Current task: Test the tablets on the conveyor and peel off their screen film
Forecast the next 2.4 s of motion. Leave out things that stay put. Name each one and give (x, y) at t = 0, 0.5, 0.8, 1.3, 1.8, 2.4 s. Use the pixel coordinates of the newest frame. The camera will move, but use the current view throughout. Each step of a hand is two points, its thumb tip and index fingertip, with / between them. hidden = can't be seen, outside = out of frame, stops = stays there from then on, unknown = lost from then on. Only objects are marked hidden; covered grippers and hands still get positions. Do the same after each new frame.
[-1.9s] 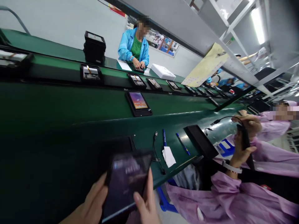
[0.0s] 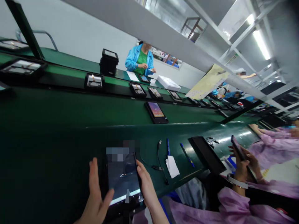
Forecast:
tablet with dark screen: (124, 179) (117, 146) (107, 107) (112, 105) stops
black plastic tray: (121, 182) (117, 148) (108, 110) (112, 106) stops
tablet with colorful screen in black tray: (156, 111) (160, 110) (160, 110) (144, 125) (109, 171) (113, 174)
left hand: (111, 185)/(95, 165) (112, 165)/(111, 150) (110, 120)/(104, 110) (131, 122)/(134, 122) (92, 160)/(90, 155) (92, 174)/(89, 158)
right hand: (138, 169)/(135, 163) (162, 117)/(162, 119) (157, 120)/(158, 119) (140, 140)/(140, 138) (158, 166)/(154, 165) (148, 174)/(144, 173)

